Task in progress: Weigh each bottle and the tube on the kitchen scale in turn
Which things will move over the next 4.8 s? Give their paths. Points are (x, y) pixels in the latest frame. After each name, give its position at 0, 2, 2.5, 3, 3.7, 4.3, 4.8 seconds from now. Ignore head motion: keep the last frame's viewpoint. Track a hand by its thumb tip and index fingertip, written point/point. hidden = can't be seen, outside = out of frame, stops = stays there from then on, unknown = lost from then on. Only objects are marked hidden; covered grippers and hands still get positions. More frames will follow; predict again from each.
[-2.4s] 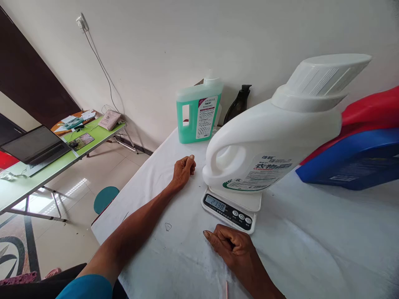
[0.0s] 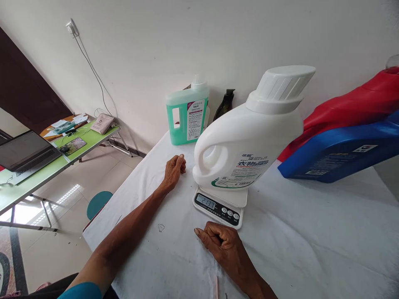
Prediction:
white detergent jug: (249, 140) (290, 112) (321, 65) stops
green disinfectant jug: (188, 114) (188, 114) (188, 114) (189, 117) (215, 124) (245, 143) (248, 144)
left hand: (184, 152)/(184, 165) (292, 101)/(273, 115) (188, 108)/(165, 100) (186, 110)/(175, 124) (201, 115)/(181, 133) (228, 135)/(202, 150) (223, 141)/(213, 148)

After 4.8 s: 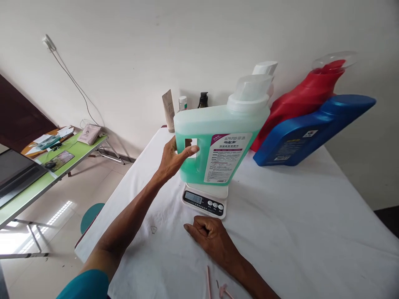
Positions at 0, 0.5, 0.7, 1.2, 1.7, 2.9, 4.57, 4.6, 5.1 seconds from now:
green disinfectant jug: (218, 141) (223, 141) (223, 141) (223, 141) (223, 141) (206, 150) (331, 145) (328, 142) (328, 142)
left hand: (194, 142)/(190, 148) (164, 148)/(173, 164) (164, 147)/(172, 163) (167, 147)/(174, 163) (168, 147)/(174, 163) (197, 136)/(185, 149) (316, 120)/(277, 136) (299, 117)/(269, 133) (213, 111)/(197, 105)

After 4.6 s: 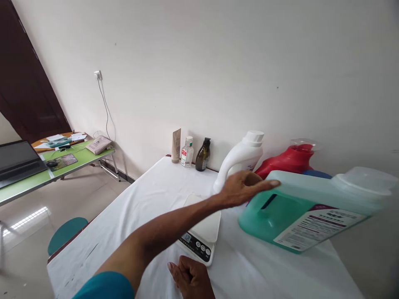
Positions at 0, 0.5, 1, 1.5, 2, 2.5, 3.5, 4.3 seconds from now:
dark pump bottle: (203, 155) (203, 155) (204, 155) (206, 180) (211, 194) stops
left hand: (276, 180)/(255, 186) (214, 154)/(202, 145) (209, 160)/(203, 153) (211, 187)/(204, 172) (217, 207)/(210, 189) (180, 175)/(182, 184) (184, 187)/(181, 194) (184, 190)/(181, 195)

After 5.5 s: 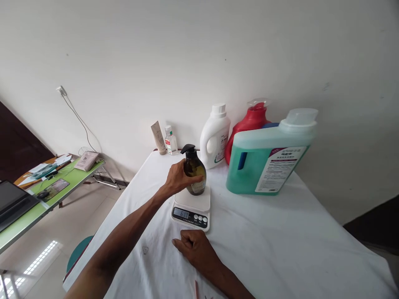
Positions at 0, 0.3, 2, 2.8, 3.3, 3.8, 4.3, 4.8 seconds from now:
dark pump bottle: (194, 172) (209, 157) (221, 159) stops
beige squeeze tube: (158, 138) (158, 138) (160, 138) (184, 159) (194, 165) stops
left hand: (204, 177)/(194, 168) (219, 163)/(209, 153) (162, 142)/(160, 142) (186, 167)/(185, 163) (193, 173)/(192, 168) (171, 166)/(175, 176) (174, 168)/(177, 178) (175, 170)/(177, 178)

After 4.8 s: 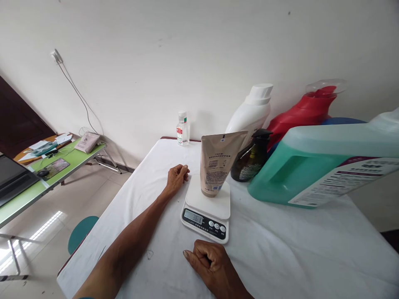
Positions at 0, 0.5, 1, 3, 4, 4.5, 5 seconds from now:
beige squeeze tube: (218, 162) (218, 162) (218, 162) (326, 193) (333, 195) stops
small clear bottle with white cap: (183, 129) (183, 129) (183, 129) (183, 129) (183, 129) (200, 151) (212, 172)
left hand: (188, 165)/(189, 174) (189, 166)/(189, 174) (190, 166)/(189, 174) (344, 226)/(314, 202) (190, 134)/(181, 131) (211, 164)/(201, 150) (226, 189)/(212, 170)

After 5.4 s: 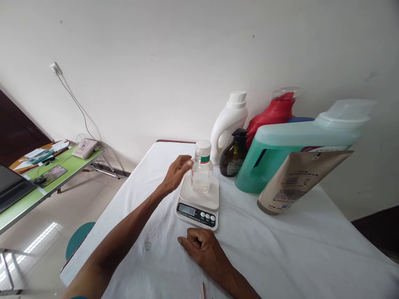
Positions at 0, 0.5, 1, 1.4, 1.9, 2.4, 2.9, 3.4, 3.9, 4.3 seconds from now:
small clear bottle with white cap: (201, 168) (201, 168) (201, 168) (201, 168) (201, 168) (201, 168) (201, 167) (196, 131) (204, 132) (203, 134)
left hand: (194, 163)/(193, 161) (179, 163)/(181, 171) (181, 164)/(182, 172) (182, 167)/(183, 173) (183, 168)/(183, 173) (185, 165)/(181, 155) (209, 180)/(198, 168) (203, 143)/(192, 139) (210, 144)/(200, 138) (182, 165)/(181, 166)

